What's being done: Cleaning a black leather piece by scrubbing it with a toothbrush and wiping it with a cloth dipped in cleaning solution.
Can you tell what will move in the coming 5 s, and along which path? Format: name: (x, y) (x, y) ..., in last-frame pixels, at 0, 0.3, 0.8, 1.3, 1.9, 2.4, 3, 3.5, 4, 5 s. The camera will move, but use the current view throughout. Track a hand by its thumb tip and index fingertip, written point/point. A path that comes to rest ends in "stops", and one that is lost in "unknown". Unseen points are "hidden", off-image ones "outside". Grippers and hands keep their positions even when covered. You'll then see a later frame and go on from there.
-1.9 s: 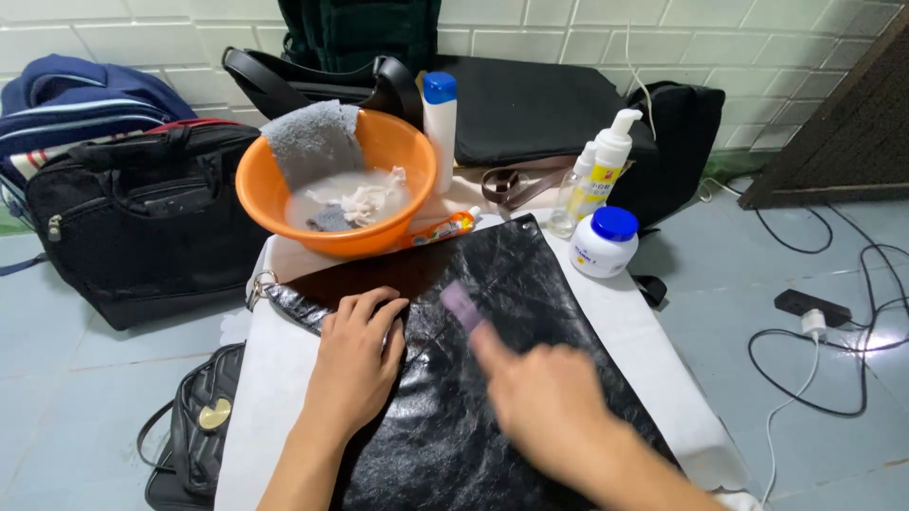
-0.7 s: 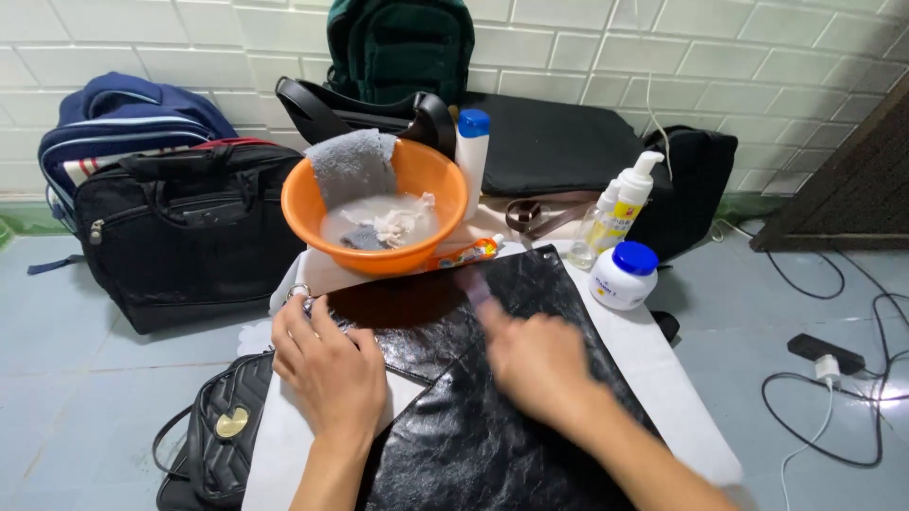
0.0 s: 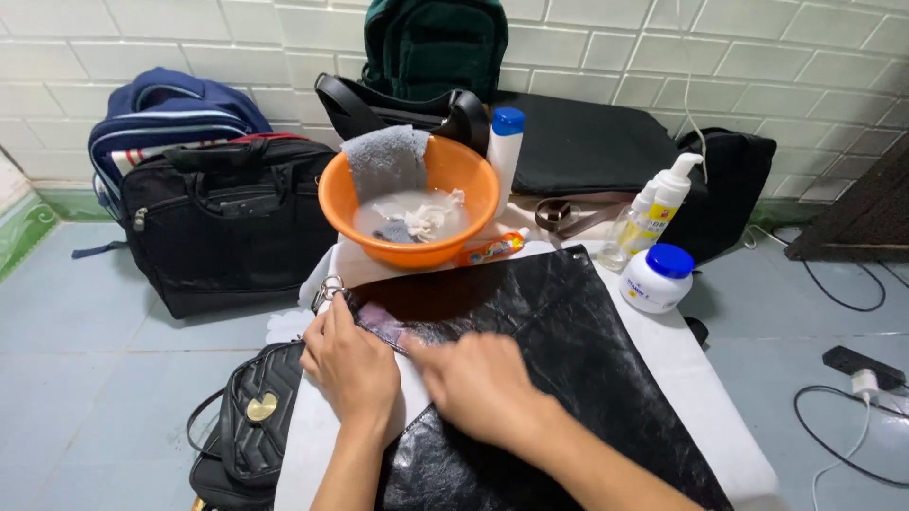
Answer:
purple and white toothbrush: (408, 342) (432, 333) (576, 296) (545, 317) (547, 337) (600, 301) (596, 311) (564, 383) (531, 422) (449, 479)
left hand: (361, 336)/(341, 297) (363, 339)/(344, 298) (369, 334)/(341, 296) (379, 333)/(341, 301) (385, 331)/(342, 300) (388, 332)/(342, 304) (387, 332)/(343, 302) (388, 329)/(343, 301) (386, 333)/(342, 306) (215, 479)/(190, 459)
right hand: (433, 360)/(417, 333) (456, 369)/(441, 334) (578, 339)/(572, 310) (565, 349)/(563, 302) (571, 378)/(569, 331) (607, 345)/(603, 312) (602, 360)/(601, 317) (587, 449)/(574, 383) (577, 472)/(549, 416) outside/(453, 490)

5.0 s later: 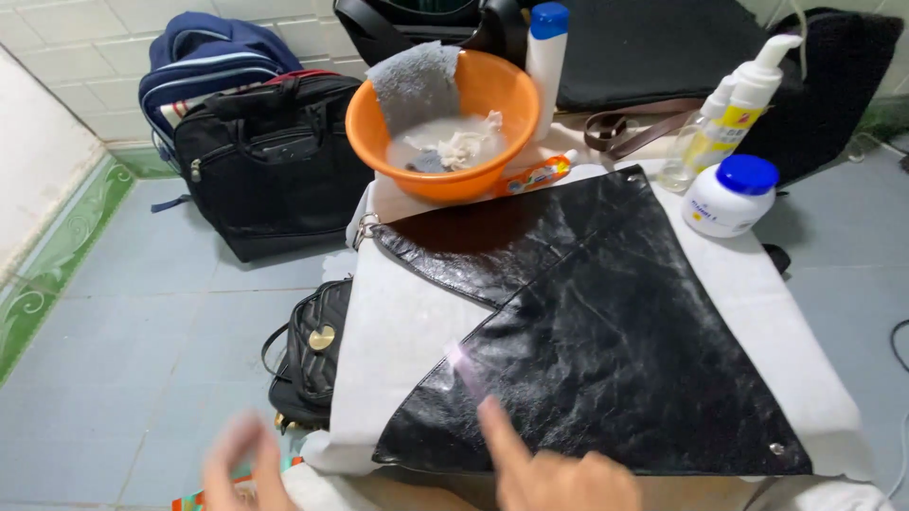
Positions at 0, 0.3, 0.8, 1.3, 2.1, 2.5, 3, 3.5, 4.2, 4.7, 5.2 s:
purple and white toothbrush: (483, 397) (465, 432) (436, 434) (496, 487) (548, 502) (605, 480) (762, 476) (805, 477) (777, 463) (724, 445) (749, 452)
black leather piece: (582, 319) (582, 319) (552, 321) (559, 322) (566, 312) (561, 316) (584, 319) (577, 314) (568, 315) stops
left hand: (269, 393)/(246, 375) (405, 463)/(426, 472) (398, 457)/(424, 451) (399, 460)/(414, 467) (456, 450)/(470, 473) (486, 443)/(516, 464) (593, 440)/(613, 453) (591, 424)/(613, 459) (480, 421)/(497, 440) (503, 385)/(493, 337) (499, 356)/(488, 327)
right hand: (520, 471)/(487, 407) (501, 488)/(481, 428) (482, 492)/(459, 434) outside (601, 510)/outside outside/(614, 498) outside/(760, 490) outside/(806, 486) (745, 506)/(745, 456) outside/(731, 465) outside/(755, 475)

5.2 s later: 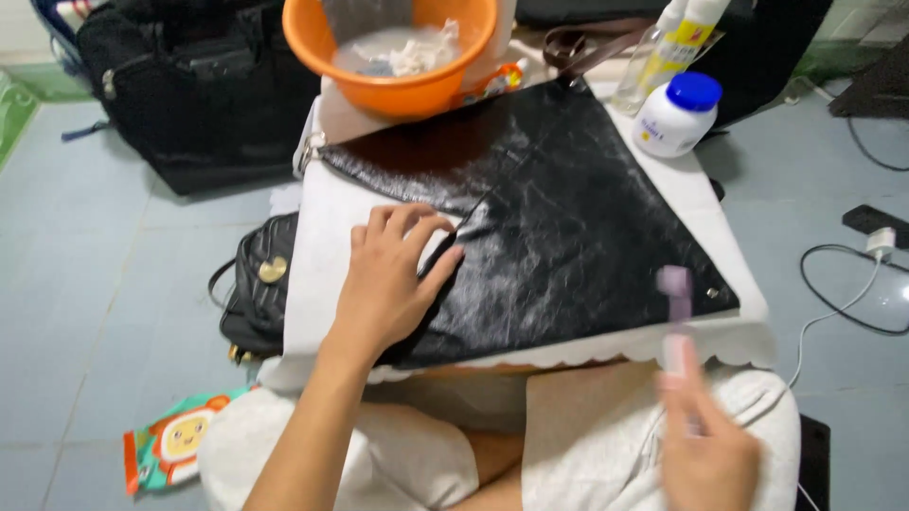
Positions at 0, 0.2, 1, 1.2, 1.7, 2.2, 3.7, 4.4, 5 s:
purple and white toothbrush: (679, 338) (558, 364) (520, 352) (660, 296) (537, 319) (636, 263) (695, 262) (581, 274) (607, 207)
left hand: (458, 256)/(448, 230) (450, 248)/(442, 234) (449, 253)/(453, 225) (455, 256)/(459, 223) (476, 261)/(489, 222) (507, 253)/(521, 207) (511, 257)/(521, 221) stops
right hand: (667, 392)/(682, 357) (571, 413)/(571, 368) (544, 410)/(528, 357) (658, 329)/(663, 297) (554, 368)/(546, 319) (649, 291)/(644, 269) (707, 303)/(697, 267) (595, 312)/(585, 272) (623, 238)/(613, 216)

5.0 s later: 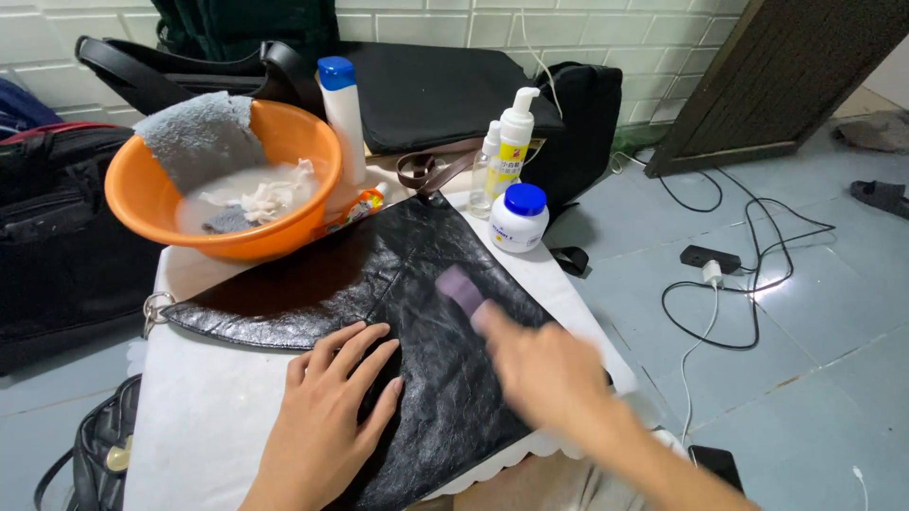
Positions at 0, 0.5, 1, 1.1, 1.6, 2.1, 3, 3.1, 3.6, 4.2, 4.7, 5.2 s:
purple and white toothbrush: (481, 315) (440, 359) (451, 362) (457, 363) (542, 304) (561, 299) hidden hidden hidden (501, 249) stops
pink and grey cloth: (227, 221) (227, 221) (227, 221) (227, 221) (227, 221) (227, 221) (227, 221) (213, 220) (235, 199) (245, 163) (270, 190) (267, 198)
left hand: (401, 392)/(396, 348) (385, 371)/(363, 310) (399, 388)/(389, 378) (401, 387)/(395, 375) (383, 376)/(381, 375) (407, 378)/(397, 339) (391, 372)/(392, 349) (387, 369)/(389, 343) (393, 359)/(394, 341) (248, 146)/(263, 173) (250, 200)/(248, 195) (271, 224)/(260, 233)
right hand: (501, 343)/(489, 321) (473, 376)/(449, 391) (483, 348)/(490, 378) (486, 349)/(488, 378) (584, 310)/(565, 332) (584, 323)/(589, 312) (279, 156)/(261, 140) (215, 205)/(207, 199) (215, 174)/(225, 175) (209, 118)/(209, 109) (238, 178)/(239, 193) (281, 214)/(261, 192)

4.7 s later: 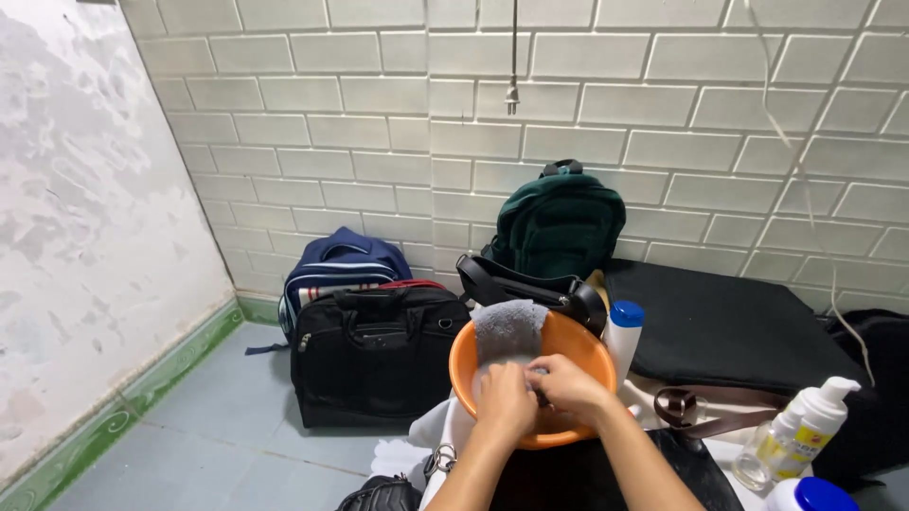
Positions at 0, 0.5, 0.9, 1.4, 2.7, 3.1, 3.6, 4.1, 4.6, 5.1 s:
pink and grey cloth: (537, 383) (528, 385) (533, 390) (550, 348) (550, 364) (549, 381) (531, 374) (546, 370) stops
left hand: (524, 390)/(521, 383) (534, 417)/(521, 419) (533, 404)/(517, 409) (543, 337)/(542, 372) (521, 394)/(512, 402) (523, 399)/(513, 402) (526, 390)/(523, 382) (528, 418)/(510, 380) (525, 429)/(519, 399) (529, 425)/(520, 406)
right hand: (525, 375)/(520, 385) (539, 405)/(529, 382) (546, 403)/(537, 399) (531, 348)/(535, 338) (533, 329)/(530, 363) (545, 388)/(531, 377) (509, 343)/(519, 362) (535, 326)/(533, 361) (521, 336)/(524, 354) (522, 340)/(531, 322)

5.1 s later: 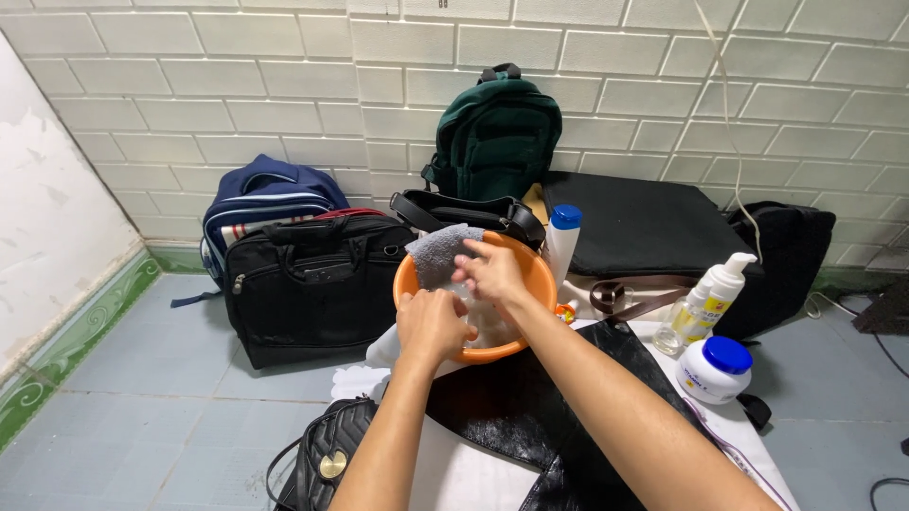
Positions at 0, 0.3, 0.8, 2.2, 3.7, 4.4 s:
pink and grey cloth: (480, 284) (487, 281) (489, 279) outside outside outside
left hand: (472, 336)/(462, 320) (479, 334)/(461, 317) (479, 335)/(460, 318) outside outside outside/(518, 510)
right hand: (460, 257)/(467, 239) (462, 232)/(468, 282) (461, 242)/(466, 279) (715, 489)/(695, 480) outside outside

